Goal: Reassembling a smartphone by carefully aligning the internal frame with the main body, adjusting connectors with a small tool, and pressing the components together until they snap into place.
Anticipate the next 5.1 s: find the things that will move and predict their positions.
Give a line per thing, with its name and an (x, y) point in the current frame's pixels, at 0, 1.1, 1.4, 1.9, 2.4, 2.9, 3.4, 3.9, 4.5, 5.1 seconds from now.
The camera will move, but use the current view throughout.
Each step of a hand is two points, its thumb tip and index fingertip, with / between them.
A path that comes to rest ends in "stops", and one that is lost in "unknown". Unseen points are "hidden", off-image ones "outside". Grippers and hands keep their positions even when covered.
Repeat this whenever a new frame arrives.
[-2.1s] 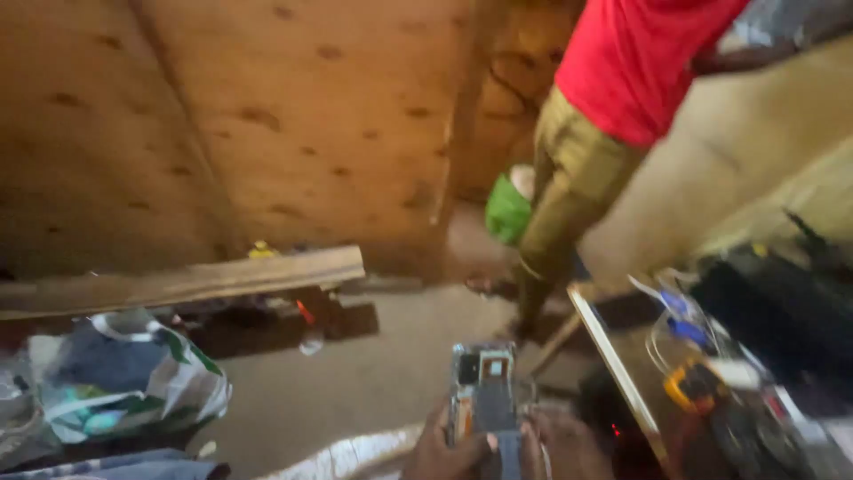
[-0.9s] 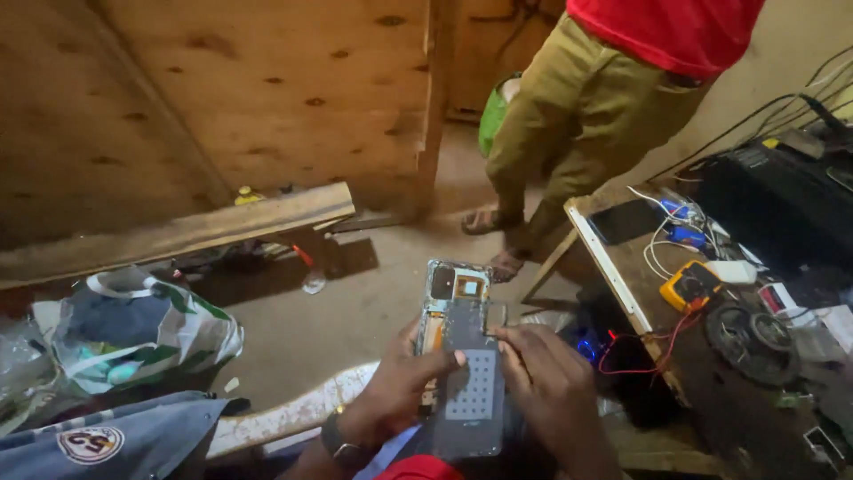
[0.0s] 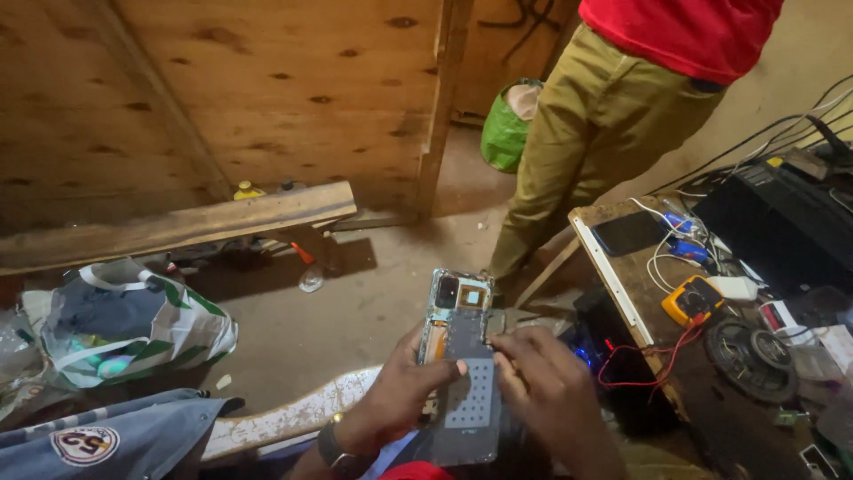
opened smartphone with dark grey internal frame: (460, 357) (467, 363) (473, 362) (480, 370) (479, 368) (484, 363) stops
left hand: (468, 365)/(470, 325) (467, 373)/(469, 342) (477, 374)/(478, 342) (487, 384)/(498, 352) (484, 380)/(490, 352) (488, 377)/(506, 343) (488, 379)/(498, 342) (486, 393)/(508, 357) (492, 385)/(502, 346) (486, 393)/(505, 355)
right hand: (497, 359)/(494, 340) (602, 371)/(585, 385) (537, 375)/(528, 364) (518, 376)/(513, 365) (517, 361)/(511, 357) (513, 365)/(512, 352) (517, 371)/(514, 357) (511, 378)/(515, 371) stops

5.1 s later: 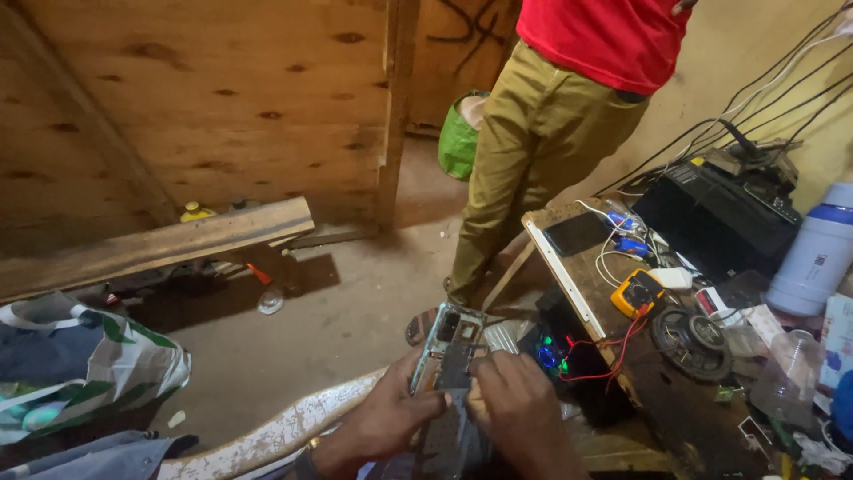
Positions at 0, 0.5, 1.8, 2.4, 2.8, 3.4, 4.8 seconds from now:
right hand: (473, 380)/(473, 375) (476, 384)/(476, 374) (497, 388)/(490, 375) (477, 394)/(469, 373) (499, 407)/(490, 385) (481, 391)/(484, 391) (495, 388)/(482, 374)

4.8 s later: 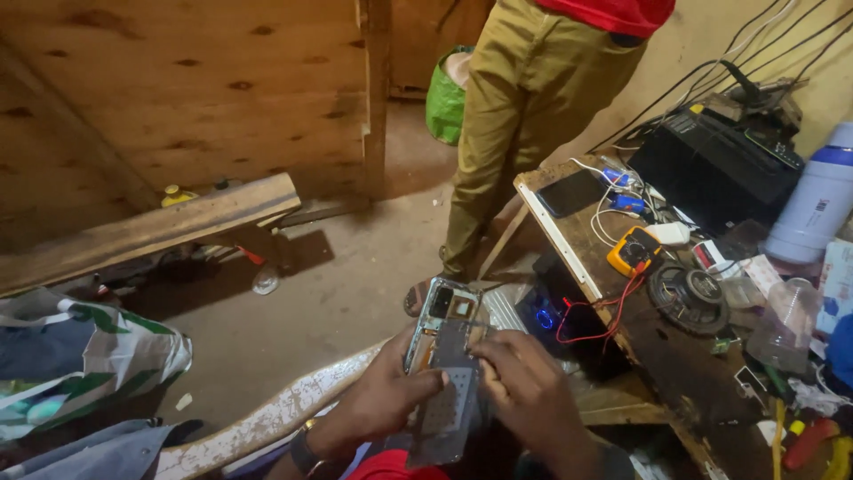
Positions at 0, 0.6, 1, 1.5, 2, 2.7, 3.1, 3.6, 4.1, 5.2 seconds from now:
opened smartphone with dark grey internal frame: (444, 357) (448, 357) (452, 357) (454, 362) (448, 361) (454, 361) (452, 359) (459, 360) (465, 361) (470, 361)
left hand: (445, 376)/(454, 338) (441, 382)/(466, 349) (452, 381)/(468, 353) (463, 379)/(462, 346) (452, 375)/(455, 346) (465, 379)/(473, 338) (460, 374)/(469, 345) (474, 372)/(477, 332) (477, 376)/(480, 340) (482, 376)/(485, 339)
right hand: (488, 363)/(474, 350) (473, 360)/(484, 369) (496, 354)/(486, 362) (513, 375)/(510, 364) (554, 381)/(544, 381) (494, 360)/(491, 365) (498, 375)/(497, 375) (493, 371)/(493, 365) (494, 376)/(501, 363) (484, 379)/(499, 372)

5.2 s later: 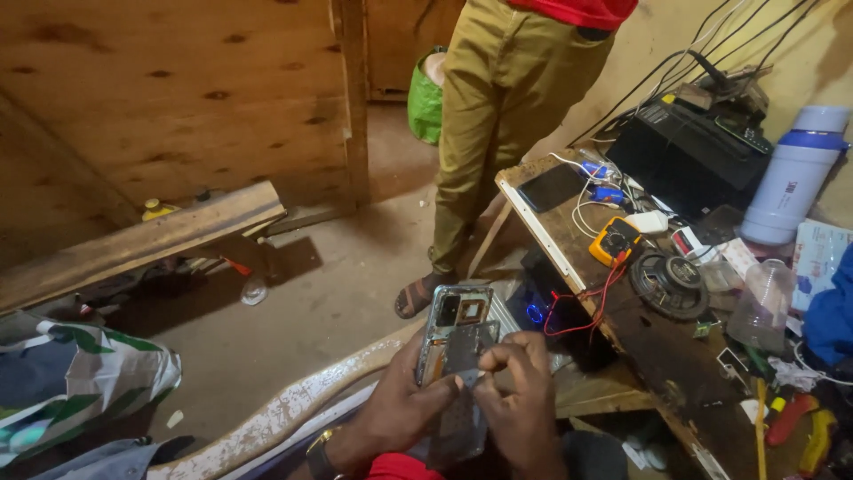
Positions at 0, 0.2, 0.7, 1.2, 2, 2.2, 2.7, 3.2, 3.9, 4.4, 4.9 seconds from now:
opened smartphone with dark grey internal frame: (454, 360) (455, 355) (453, 356) (450, 356) (447, 354) (449, 356) (458, 361) (460, 365) (475, 361) (470, 366) (474, 360)
left hand: (466, 374)/(468, 337) (465, 370)/(468, 332) (464, 371)/(470, 329) (465, 368)/(463, 333) (452, 367)/(454, 339) (456, 367)/(455, 336) (466, 385)/(474, 332) (465, 382)/(467, 346) (479, 394)/(481, 330) (473, 383)/(480, 337) (475, 390)/(489, 336)
right hand: (470, 377)/(484, 369) (487, 378)/(488, 358) (489, 377)/(483, 358) (490, 363)/(493, 358) (509, 385)/(512, 395) (526, 370)/(524, 354) (492, 362)/(495, 372) (523, 374)/(516, 371) (506, 393)/(507, 361) (532, 383)/(526, 372) (505, 386)/(506, 361)

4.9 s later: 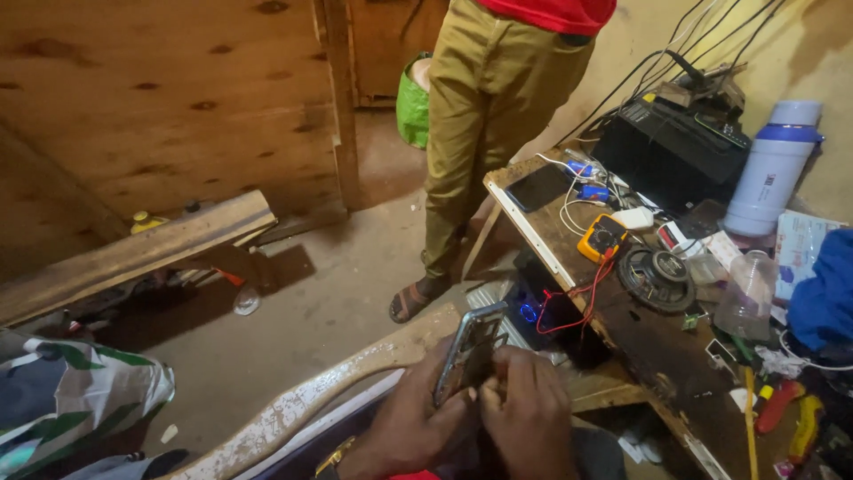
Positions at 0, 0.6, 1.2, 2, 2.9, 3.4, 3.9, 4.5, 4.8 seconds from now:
opened smartphone with dark grey internal frame: (465, 363) (463, 364) (449, 361) (454, 361) (462, 368) (469, 370) (479, 374) stops
left hand: (467, 393)/(479, 339) (468, 383)/(480, 357) (454, 371)/(455, 340) (457, 369)/(464, 339) (464, 375)/(467, 343) (472, 388)/(484, 351) (469, 407)/(491, 354) (470, 404)/(487, 372) (469, 410)/(494, 355)
right hand: (497, 388)/(498, 362) (507, 386)/(503, 377) (518, 374)/(517, 371) (508, 396)/(511, 408) (526, 369)/(518, 354) (526, 355)/(519, 349) (529, 365)/(517, 348) stops

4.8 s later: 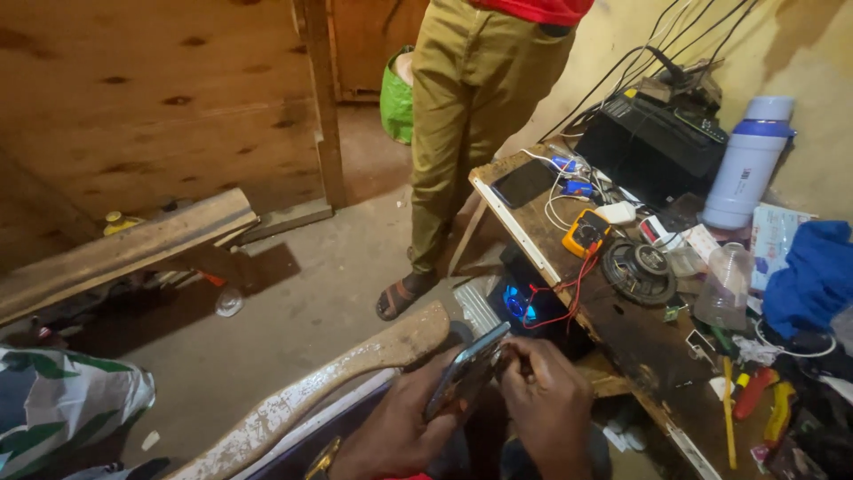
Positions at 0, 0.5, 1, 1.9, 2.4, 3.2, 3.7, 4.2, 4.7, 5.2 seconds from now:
opened smartphone with dark grey internal frame: (467, 373) (480, 376) (462, 368) (476, 380) (484, 388) (434, 356) (423, 365) (410, 361) (376, 342) (411, 351)
left hand: (458, 408)/(481, 353) (453, 416)/(474, 356) (464, 397)/(470, 354) (461, 408)/(477, 359) (446, 427)/(486, 366) (438, 388)/(442, 354) (426, 411)/(407, 349) (386, 381)/(384, 349) (351, 388)/(358, 336) (379, 403)/(377, 350)
right hand: (517, 360)/(505, 345) (499, 344)/(498, 349) (512, 362)/(510, 347) (489, 354)/(496, 350) (498, 352)/(506, 346) (484, 338)/(478, 334) (433, 332)/(435, 322) (419, 321)/(413, 316) (412, 310)/(410, 301) (428, 330)/(425, 305)

